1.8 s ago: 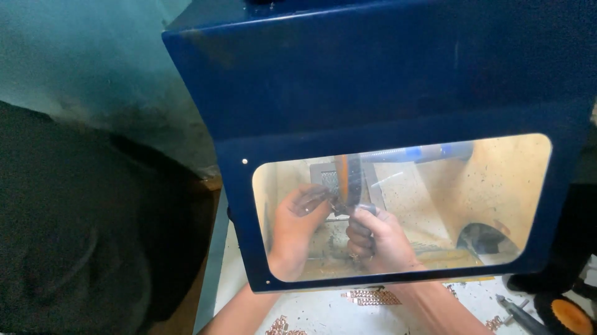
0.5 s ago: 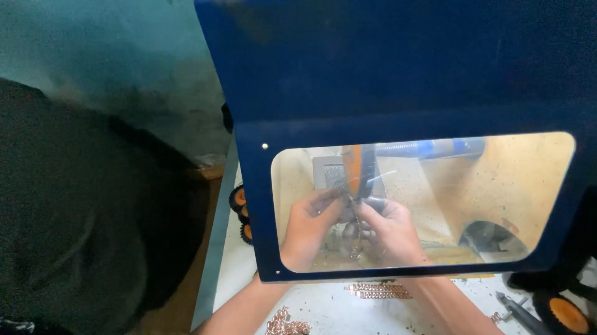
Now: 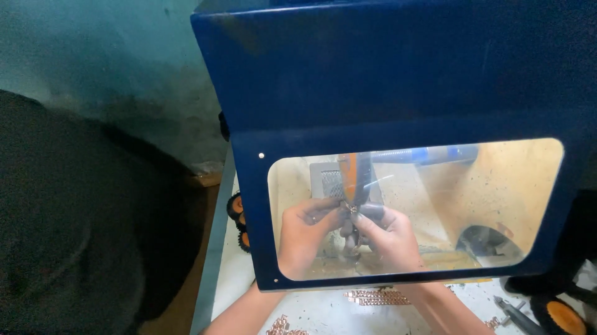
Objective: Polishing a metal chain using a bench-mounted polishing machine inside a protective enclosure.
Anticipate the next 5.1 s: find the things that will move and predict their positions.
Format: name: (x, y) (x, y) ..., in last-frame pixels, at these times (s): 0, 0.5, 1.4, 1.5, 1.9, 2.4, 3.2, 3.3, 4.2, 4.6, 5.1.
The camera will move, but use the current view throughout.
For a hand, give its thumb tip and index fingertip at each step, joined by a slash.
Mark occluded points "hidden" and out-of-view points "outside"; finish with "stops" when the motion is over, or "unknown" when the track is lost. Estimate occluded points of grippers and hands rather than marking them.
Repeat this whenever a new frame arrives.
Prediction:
left hand: (345, 209)/(338, 197) (346, 215)/(345, 203) (342, 212)/(338, 200) (344, 214)/(339, 202) (344, 212)/(338, 199) (340, 211)/(335, 199) (337, 213)/(332, 202) (340, 214)/(334, 202) (334, 211)/(328, 200) stops
right hand: (338, 215)/(337, 215) (354, 212)/(341, 226) (342, 211)/(337, 212) (342, 216)/(337, 214) (338, 213)/(333, 215) (337, 216)/(332, 216) (347, 218)/(334, 224) (351, 216)/(337, 224) (349, 211)/(336, 224) stops

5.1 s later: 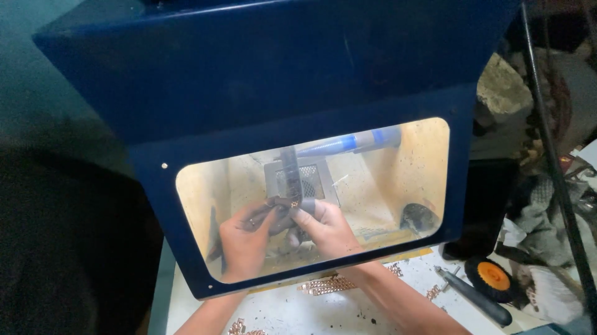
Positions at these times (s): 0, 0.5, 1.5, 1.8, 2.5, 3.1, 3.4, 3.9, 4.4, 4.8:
rose-gold metal link chain: (294, 205) (295, 205) (289, 204) (288, 205) (288, 204) (287, 205) (292, 212) (294, 218) stops
left hand: (281, 211)/(275, 201) (280, 212)/(274, 200) (284, 208)/(276, 196) (281, 208)/(273, 198) (284, 210)/(274, 199) (278, 213)/(269, 200) (278, 225)/(268, 209) (287, 235)/(277, 221) (287, 228)/(285, 211) (287, 226)/(289, 215)
right hand: (288, 207)/(277, 225) (284, 211)/(278, 220) (283, 203)/(288, 226) (286, 204)/(295, 228) (288, 205)/(299, 233) (282, 208)/(293, 238) (288, 223)/(272, 214) (290, 231)/(281, 235) (295, 229)/(283, 232) (307, 233)/(300, 250)

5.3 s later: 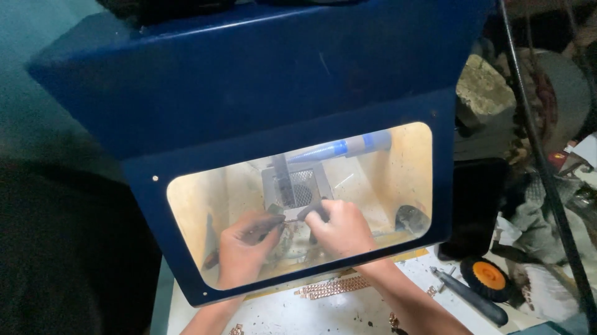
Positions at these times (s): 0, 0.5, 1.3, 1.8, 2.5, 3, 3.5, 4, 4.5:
left hand: (284, 229)/(284, 218) (278, 223)/(273, 213) (281, 215)/(268, 197) (279, 233)/(261, 208) (289, 220)/(280, 209) (282, 223)/(270, 204) (281, 218)/(275, 202) stops
right hand: (311, 215)/(312, 235) (278, 225)/(275, 227) (284, 210)/(285, 223) (287, 225)/(272, 222) (289, 215)/(299, 235) (289, 215)/(283, 227) (286, 212)/(285, 232) (288, 215)/(280, 228) (284, 222)/(276, 233)

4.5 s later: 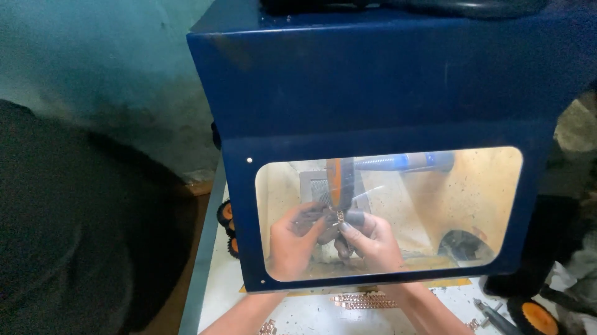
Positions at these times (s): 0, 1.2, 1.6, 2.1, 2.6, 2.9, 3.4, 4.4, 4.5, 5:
rose-gold metal link chain: (340, 217) (341, 217) (341, 215) (342, 215) (340, 214) (339, 214) (343, 222) (332, 235) (330, 231) (331, 225)
left hand: (328, 218)/(323, 204) (328, 217)/(323, 204) (327, 216)/(322, 205) (328, 216)/(323, 204) (328, 215)/(323, 205) (328, 216)/(322, 203) (334, 234)/(328, 217) (325, 225)/(326, 220) (327, 225)/(325, 221) (326, 214)/(319, 214)
right hand: (338, 223)/(325, 233) (337, 225)/(322, 232) (337, 219)/(324, 237) (337, 218)/(323, 236) (338, 221)/(326, 232) (337, 213)/(323, 236) (340, 229)/(319, 231) (360, 221)/(342, 241) (357, 217)/(341, 225) (341, 229)/(336, 236)

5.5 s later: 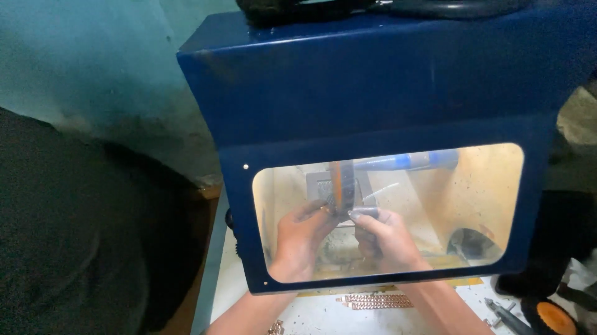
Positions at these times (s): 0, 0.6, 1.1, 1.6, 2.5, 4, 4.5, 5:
rose-gold metal link chain: (334, 212) (331, 207) (335, 210) (339, 213) (344, 212) (334, 205) (322, 231) (336, 239)
left hand: (336, 204)/(334, 200) (323, 202)/(318, 198) (323, 199)/(316, 192) (340, 204)/(329, 197) (334, 207)/(328, 197) (328, 201)/(319, 193) (307, 216)/(321, 209) (330, 242)/(337, 230)
right hand: (352, 216)/(362, 223) (345, 212)/(343, 219) (343, 213)/(345, 227) (342, 213)/(340, 226) (342, 219)/(335, 222) (325, 206)/(329, 220) (315, 243)/(309, 243) (335, 251)/(334, 252)

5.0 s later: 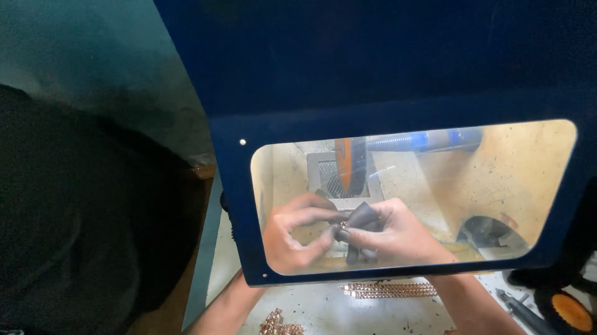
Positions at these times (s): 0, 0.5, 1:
rose-gold metal link chain: (341, 226) (342, 234) (339, 213)
left hand: (336, 230)/(344, 217) (346, 233)/(347, 224) (340, 217)/(339, 200)
right hand: (340, 238)/(337, 239) (345, 231)/(345, 235) (338, 233)/(326, 198)

